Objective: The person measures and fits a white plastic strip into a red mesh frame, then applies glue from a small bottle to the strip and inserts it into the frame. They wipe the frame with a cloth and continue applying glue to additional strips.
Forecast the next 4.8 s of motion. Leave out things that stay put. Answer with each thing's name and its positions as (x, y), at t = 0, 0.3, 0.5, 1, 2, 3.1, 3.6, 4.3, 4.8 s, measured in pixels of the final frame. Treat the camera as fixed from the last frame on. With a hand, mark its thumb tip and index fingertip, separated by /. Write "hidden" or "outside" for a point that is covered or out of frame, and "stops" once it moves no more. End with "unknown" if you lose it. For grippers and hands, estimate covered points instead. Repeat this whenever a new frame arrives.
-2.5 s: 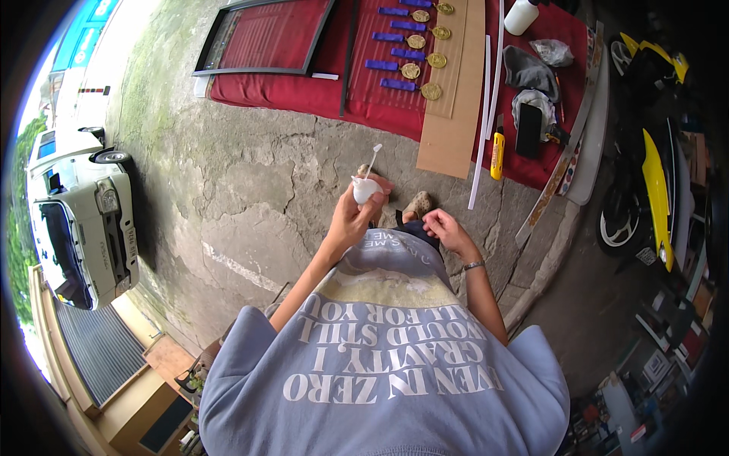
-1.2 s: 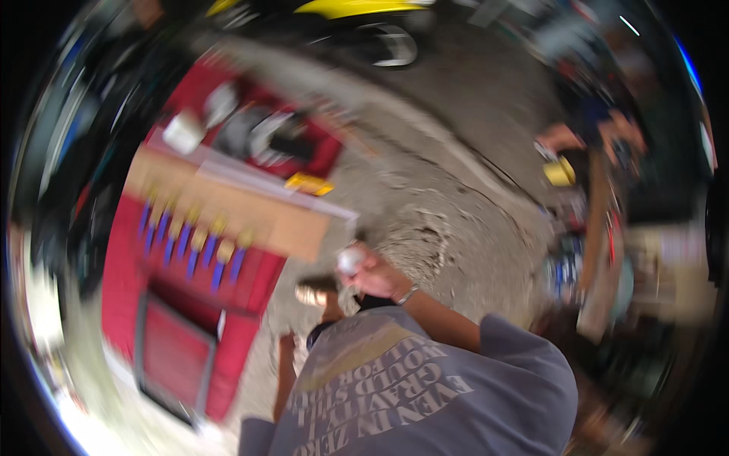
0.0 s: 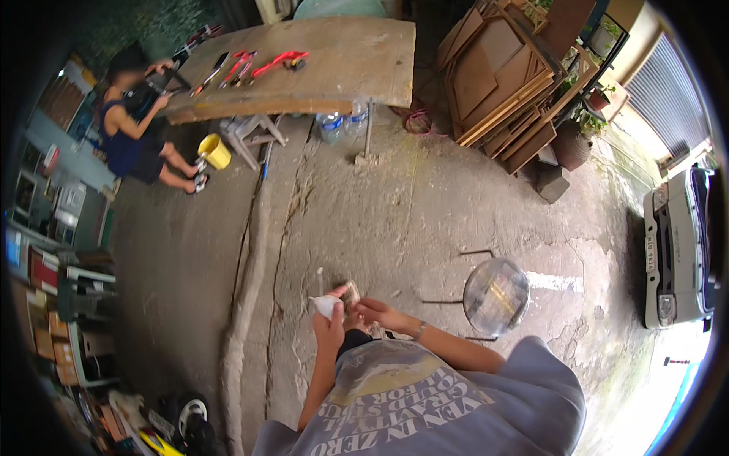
small white glue bottle: (327, 306) (366, 181) (414, 121) (457, 39) outside outside outside outside outside
left hand: (339, 302)/(340, 292) (378, 181)/(380, 179) (422, 123)/(424, 126) (465, 41)/(467, 44) outside outside outside outside outside
right hand: (362, 305)/(354, 307) (451, 255)/(448, 259) (470, 232)/(465, 238) (484, 105)/(484, 111) (466, 56)/(468, 60) (447, 29)/(448, 33) outside outside outside

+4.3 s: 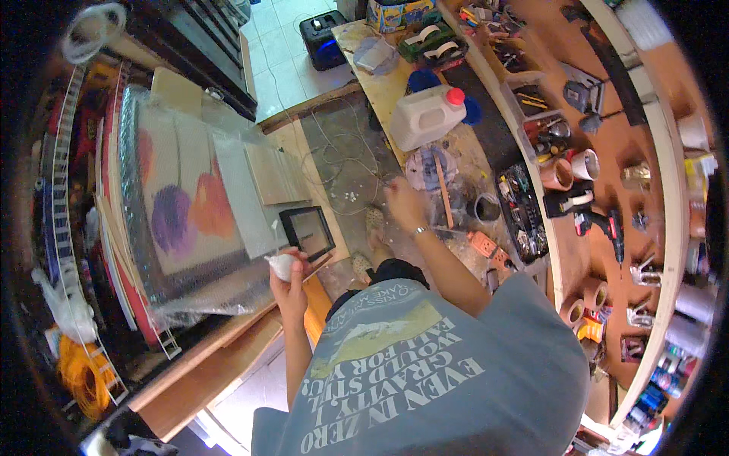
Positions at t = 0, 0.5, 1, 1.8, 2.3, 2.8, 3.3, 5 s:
small white glue bottle: (281, 266) (300, 191) (329, 173) (444, 303) (447, 409) outside outside outside
crumpled gray and blue rag: (429, 168) (429, 168) (429, 168) (504, 357) (495, 433) outside outside outside
wooden-handled hammer: (444, 192) (458, 186) (462, 181) (462, 207) (462, 207) (462, 207) hidden hidden
left hand: (296, 261)/(294, 251) (317, 187)/(315, 182) (347, 175)/(344, 167) (448, 315)/(457, 297) (462, 403)/(480, 396) outside outside outside
right hand: (391, 193)/(400, 186) (448, 196)/(459, 193) (442, 183)/(449, 179) (504, 367)/(520, 337) (486, 421)/(489, 422) outside outside outside

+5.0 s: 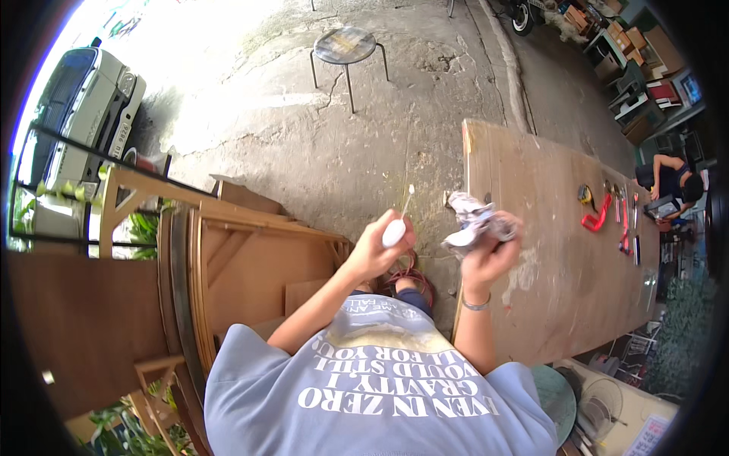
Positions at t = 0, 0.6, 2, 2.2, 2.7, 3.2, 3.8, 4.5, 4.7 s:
small white glue bottle: (394, 233) (394, 11) outside outside outside outside outside outside outside
crumpled gray and blue rag: (476, 222) (472, 56) outside outside outside outside outside outside outside
left hand: (408, 241)/(404, 233) (406, 10)/(409, 19) outside outside outside outside outside outside outside
right hand: (473, 232)/(483, 221) (487, 53)/(478, 46) outside outside outside outside outside outside outside

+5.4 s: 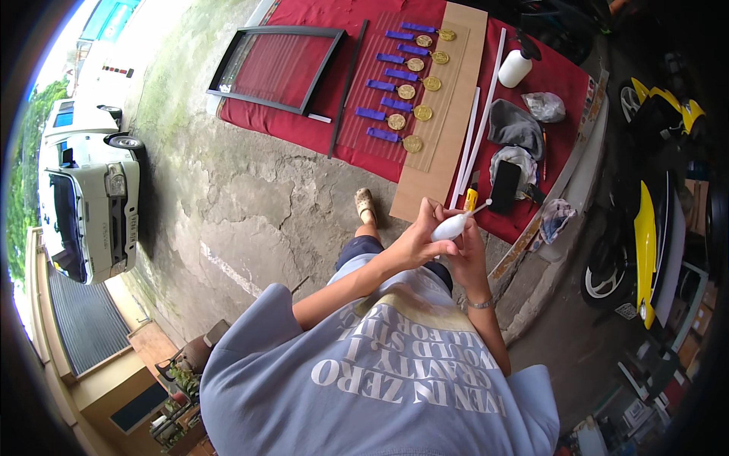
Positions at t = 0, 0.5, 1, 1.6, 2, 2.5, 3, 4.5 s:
small white glue bottle: (451, 227) (397, 195) (385, 180) (394, 160) (394, 155) (425, 158) (436, 164) (419, 157)
long plastic strip, white with a black side: (347, 88) (347, 88) (347, 88) (337, 74) (369, 39) (430, 45) (446, 54) (442, 80)
left hand: (454, 248)/(441, 219) (347, 159)/(334, 148) (347, 158)/(337, 144) (317, 143)/(327, 120) (314, 118)/(340, 87) (344, 114)/(388, 74) (373, 99)/(410, 90) (369, 95)/(407, 83)
right hand: (448, 247)/(447, 219) (383, 202)/(398, 187) (372, 189)/(394, 168) (393, 175)/(404, 150) (400, 170)/(411, 141) (444, 171)/(447, 129) (456, 175)/(454, 140) (428, 168)/(444, 129)

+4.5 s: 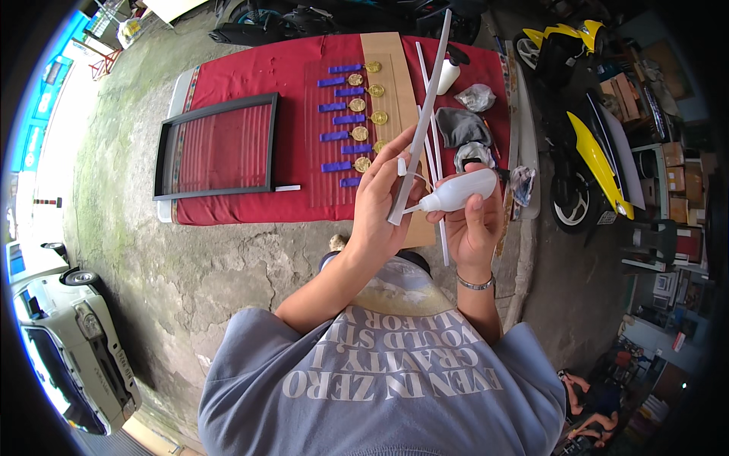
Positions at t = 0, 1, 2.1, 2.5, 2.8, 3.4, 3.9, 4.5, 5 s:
small white glue bottle: (461, 190) (468, 198) (490, 182) (509, 179) (525, 180) (558, 173) (579, 161) (601, 153) (614, 147)
long plastic strip, white with a black side: (425, 116) (437, 121) (456, 121) (469, 128) (476, 138) (492, 149) (501, 152) (508, 151) (514, 155)
left hand: (402, 152)/(413, 131) (410, 163)/(423, 138) (416, 172)/(436, 145) (420, 183)/(445, 153) (427, 195)/(453, 164) (433, 214)/(460, 181) (431, 219)/(460, 186) (428, 227)/(458, 193) (426, 233)/(458, 198)
right hand: (478, 196)/(468, 162) (483, 204)/(476, 173) (501, 189)/(502, 160) (521, 186)/(523, 157) (536, 189)/(539, 157) (569, 183)/(572, 158) (589, 171)/(591, 149) (609, 161)/(610, 146) (622, 155)/(620, 144)

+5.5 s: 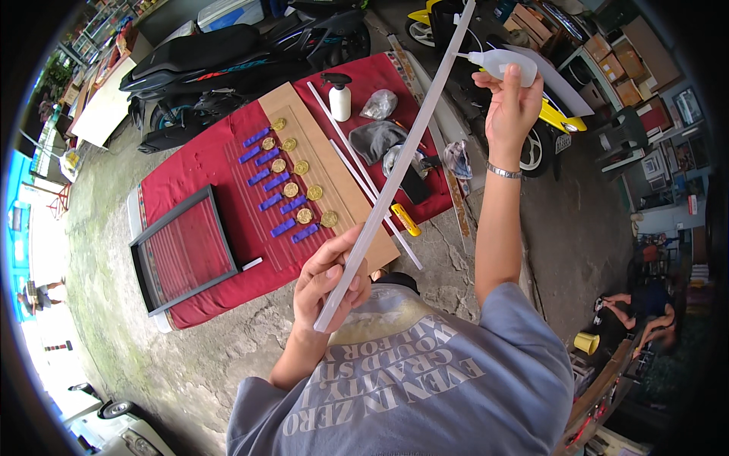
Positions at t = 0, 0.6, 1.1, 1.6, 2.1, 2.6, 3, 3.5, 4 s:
small white glue bottle: (506, 66) (518, 50) (525, 39) (530, 30) (539, 27) (552, 60) (449, 139) (395, 191) (379, 217)
long plastic strip, white with a black side: (408, 153) (413, 156) (416, 155) (420, 154) (425, 156) (366, 178) (281, 199) (241, 211) (221, 228)
left hand: (331, 268)/(356, 222) (332, 272)/(359, 226) (329, 274)/(357, 227) (327, 277)/(357, 231) (329, 281)/(361, 233) (309, 262)/(333, 229) (268, 256)/(278, 228) (238, 278)/(244, 252) (217, 296)/(228, 290)
right hand: (515, 67)/(515, 61) (527, 50)/(526, 47) (532, 38)/(533, 37) (538, 28)/(537, 28) (544, 25)/(545, 24) (563, 68)/(546, 53) (458, 146)/(445, 137) (401, 200)/(391, 185) (375, 224)/(379, 213)

